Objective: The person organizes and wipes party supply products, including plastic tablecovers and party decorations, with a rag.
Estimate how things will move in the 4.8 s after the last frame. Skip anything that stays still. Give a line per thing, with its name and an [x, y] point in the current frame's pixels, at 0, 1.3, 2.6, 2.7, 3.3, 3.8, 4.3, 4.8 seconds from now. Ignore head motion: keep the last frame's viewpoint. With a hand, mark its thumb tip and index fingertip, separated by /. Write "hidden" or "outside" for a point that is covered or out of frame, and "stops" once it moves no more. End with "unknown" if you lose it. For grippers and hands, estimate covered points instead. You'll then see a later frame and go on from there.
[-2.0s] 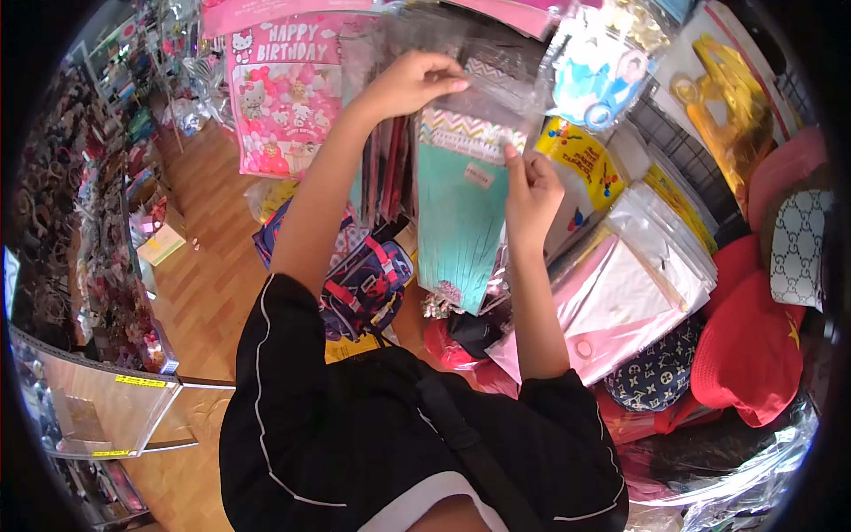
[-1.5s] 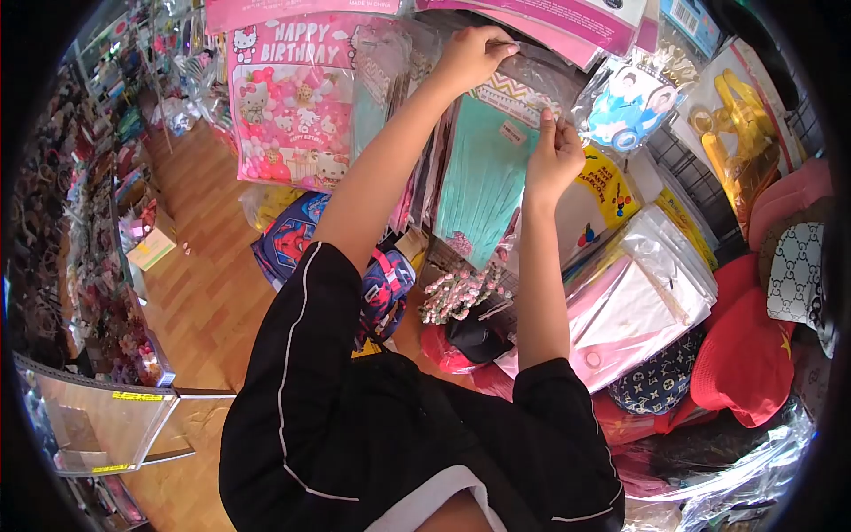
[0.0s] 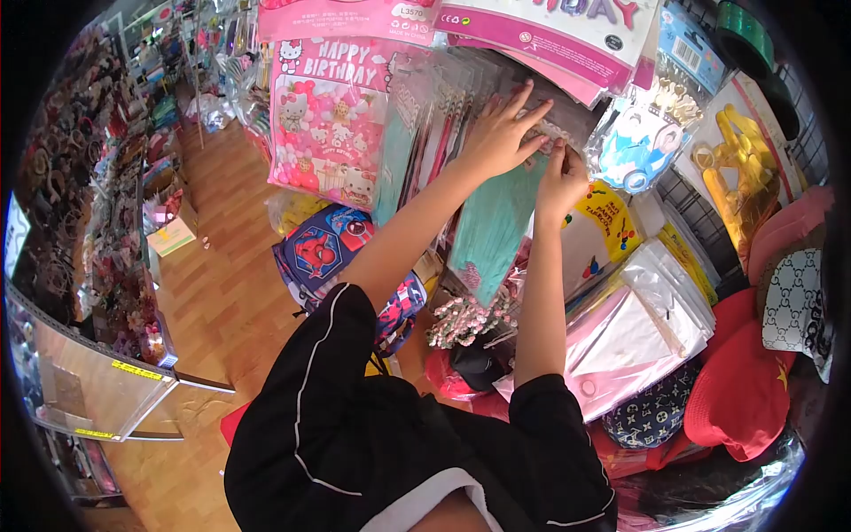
large red plastic stool: [234, 423] [234, 423] [234, 423] [234, 423] [234, 423] [234, 423] [234, 423] [286, 471]
small red plastic stool: hidden hidden [374, 498] [374, 498] [416, 496] [402, 482] hidden hidden
left hand: [544, 141]/[554, 104] [523, 250]/[517, 219] [337, 515]/[331, 514] [338, 521]/[334, 519] [396, 496]/[393, 493] [371, 474]/[369, 472] [359, 471]/[356, 468] [324, 507]/[322, 504]
right hand: [561, 141]/[559, 143] [528, 373]/[530, 362] [459, 468]/[463, 468] [424, 466]/[428, 464] [429, 508]/[417, 492] [417, 492]/[412, 482] [401, 467]/[396, 458] [383, 457]/[383, 449]

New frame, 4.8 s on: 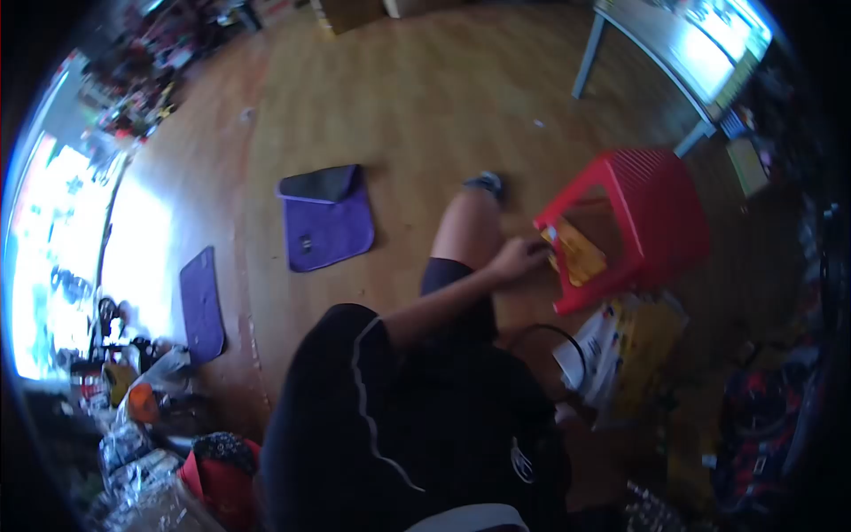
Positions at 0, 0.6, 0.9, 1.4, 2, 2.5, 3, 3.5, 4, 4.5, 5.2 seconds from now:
yellow tablecover packet: [652, 343] [652, 343] [652, 343] [675, 331] [643, 172] [637, 243] [637, 243] [637, 243] [637, 243] [637, 243] [606, 254]
gray rag: [487, 184] [487, 184] [487, 184] [487, 184] [487, 184] [503, 195] [546, 163] [557, 184] [591, 220] [611, 242] [661, 320]
large red plastic stool: [632, 223] [628, 219] [628, 219] [628, 219] [628, 219] [628, 219] [617, 229] [589, 227] [619, 227] stops
left hand: [548, 252]/[548, 250] [561, 329]/[557, 318] [563, 310]/[562, 299] [533, 263]/[526, 258] [494, 222]/[491, 213] [515, 202]/[509, 201] [530, 154]/[534, 142] [533, 163]/[542, 148] [576, 216]/[577, 184] [530, 217]/[523, 210] [503, 213]/[496, 218]
right hand: [557, 387]/[565, 389] [614, 362]/[617, 370] [611, 357]/[628, 361] [672, 358]/[674, 356] [625, 246]/[654, 227] [637, 268]/[669, 293] [598, 292]/[618, 290] [551, 291]/[577, 287] [629, 317]/[636, 312] [574, 236]/[584, 215] [673, 301]/[683, 297]

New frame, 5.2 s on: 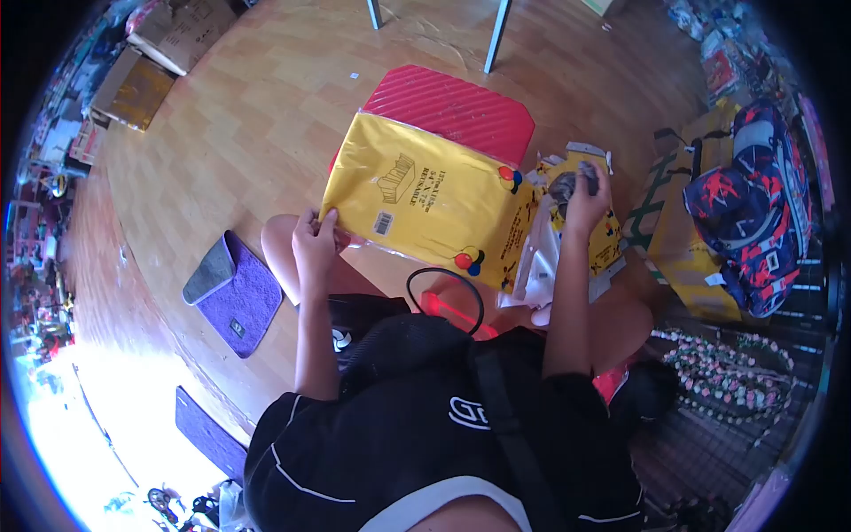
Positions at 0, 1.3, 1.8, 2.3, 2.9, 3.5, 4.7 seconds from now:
yellow tablecover packet: [428, 199] [436, 183] [423, 155] [431, 141] [444, 134] [729, 152] hidden
gray rag: [572, 189] [549, 207] [542, 170] [583, 216] [537, 216] [781, 209] hidden
left hand: [334, 209]/[334, 215] [375, 157]/[331, 129] [430, 135]/[413, 107] [423, 124]/[402, 99] [431, 123]/[403, 101] [779, 138]/[781, 142] unknown
right hand: [571, 165]/[581, 153] [554, 210]/[564, 184] [530, 178]/[530, 147] [586, 215]/[595, 197] [537, 181]/[531, 187] [792, 211]/[788, 175] unknown

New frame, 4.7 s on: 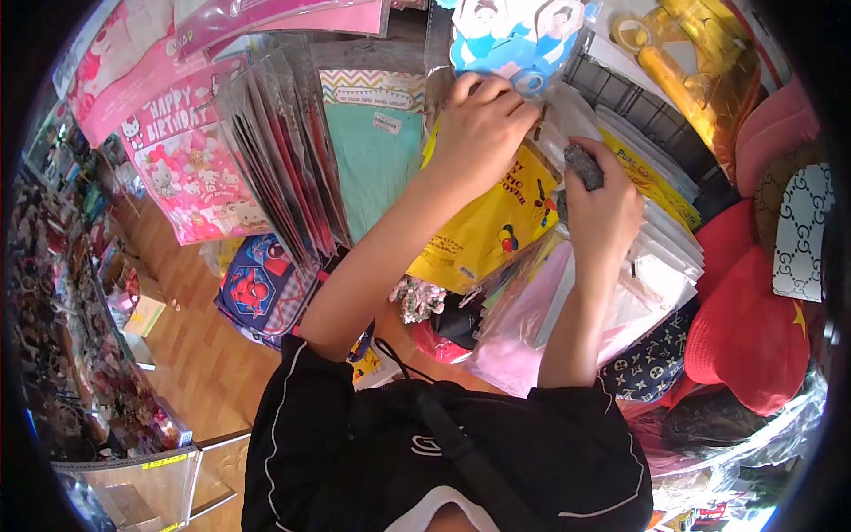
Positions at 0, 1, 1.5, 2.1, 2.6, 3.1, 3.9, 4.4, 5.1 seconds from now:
yellow tablecover packet: [485, 213] [398, 511] stops
gray rag: [580, 170] [409, 281] [365, 408] [380, 400] [376, 414] [371, 435] [360, 515] [341, 524] [356, 513]
white tablecover packet: hidden hidden hidden hidden hidden [329, 438] [343, 513] stops
white tablecover packet: hidden hidden hidden hidden hidden [328, 413] [320, 516] stops
white tablecover packet: hidden hidden hidden hidden hidden [339, 417] [391, 505] stops
left hand: [524, 123]/[529, 117] [430, 349]/[428, 341] [403, 472]/[398, 464] [412, 453]/[406, 446] [408, 455]/[402, 450] [394, 465]/[390, 461] [360, 522]/outside [367, 514]/[371, 518] [363, 516]/[367, 514]
right hand: [569, 167]/[577, 140] [362, 270]/[367, 251] [348, 409]/[352, 404] [370, 399]/[354, 395] [360, 385]/[359, 383] [352, 429]/[348, 424] [336, 497]/[329, 493] [337, 509]/[328, 514] [352, 497]/[342, 500]

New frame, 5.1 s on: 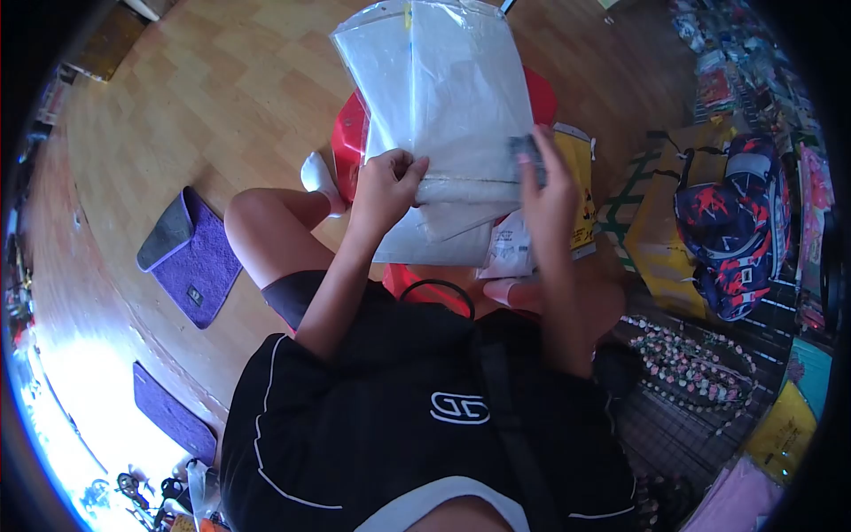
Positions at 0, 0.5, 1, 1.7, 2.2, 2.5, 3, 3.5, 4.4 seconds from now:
gray rag: [527, 157] [527, 136] [506, 65] [591, 132] [494, 102] [500, 112] [508, 127] stops
white tablecover packet: [468, 106] [480, 131] [458, 172] [474, 163] [472, 155] [520, 131] [729, 347] [789, 362] hidden
left hand: [423, 156]/[417, 170] [414, 179]/[403, 187] [373, 204]/[370, 211] [360, 201]/[364, 211] [375, 163]/[370, 140] [423, 159]/[435, 103] [687, 301]/[702, 296] [776, 273]/[781, 263] unknown
right hand: [525, 161]/[532, 131] [517, 135]/[525, 105] [510, 72]/[515, 52] [589, 130]/[593, 118] [495, 114]/[504, 90] [647, 114]/[566, 101] [784, 425]/[792, 414] unknown

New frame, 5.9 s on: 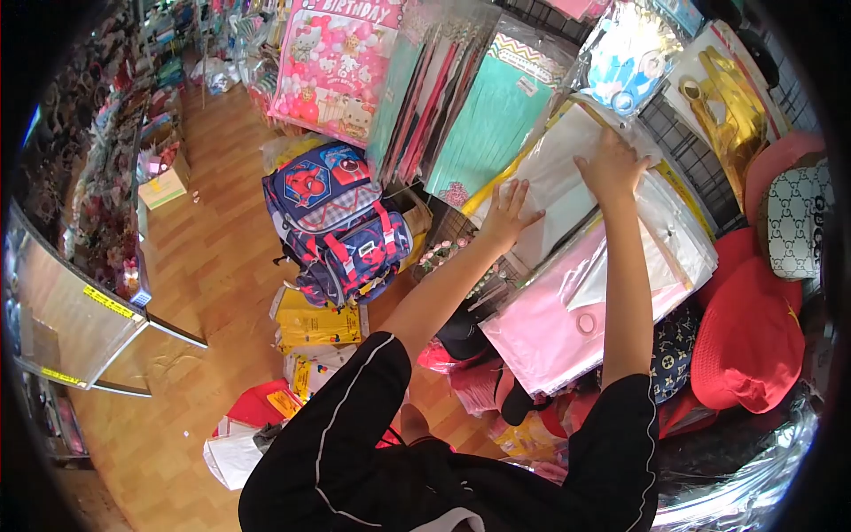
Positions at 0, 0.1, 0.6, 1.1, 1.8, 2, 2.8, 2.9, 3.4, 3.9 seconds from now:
gray rag: [267, 436] [267, 436] [267, 436] [267, 436] [264, 452] [289, 443] [279, 463] [277, 458] [271, 458] [263, 447]
white tablecover packet: [237, 455] [237, 455] [237, 455] [237, 455] [237, 455] [237, 455] [237, 455] [237, 455] [237, 455] [259, 465]
left hand: [514, 240]/[544, 210] [515, 239]/[544, 210] [349, 386]/[335, 363] [293, 474]/[270, 471] [287, 468]/[262, 469] [288, 468]/[263, 470] [291, 468]/[259, 481] [290, 468]/[262, 484] [359, 500]/[340, 492] [290, 474]/[295, 471]
right hand: [581, 164]/[611, 126] [574, 158]/[607, 114] [577, 143]/[611, 116] [328, 419]/[313, 403] [273, 453]/[257, 454] [297, 444]/[283, 446] [283, 467]/[272, 466] [281, 463]/[270, 461] [275, 462]/[265, 458] [267, 451]/[258, 445]

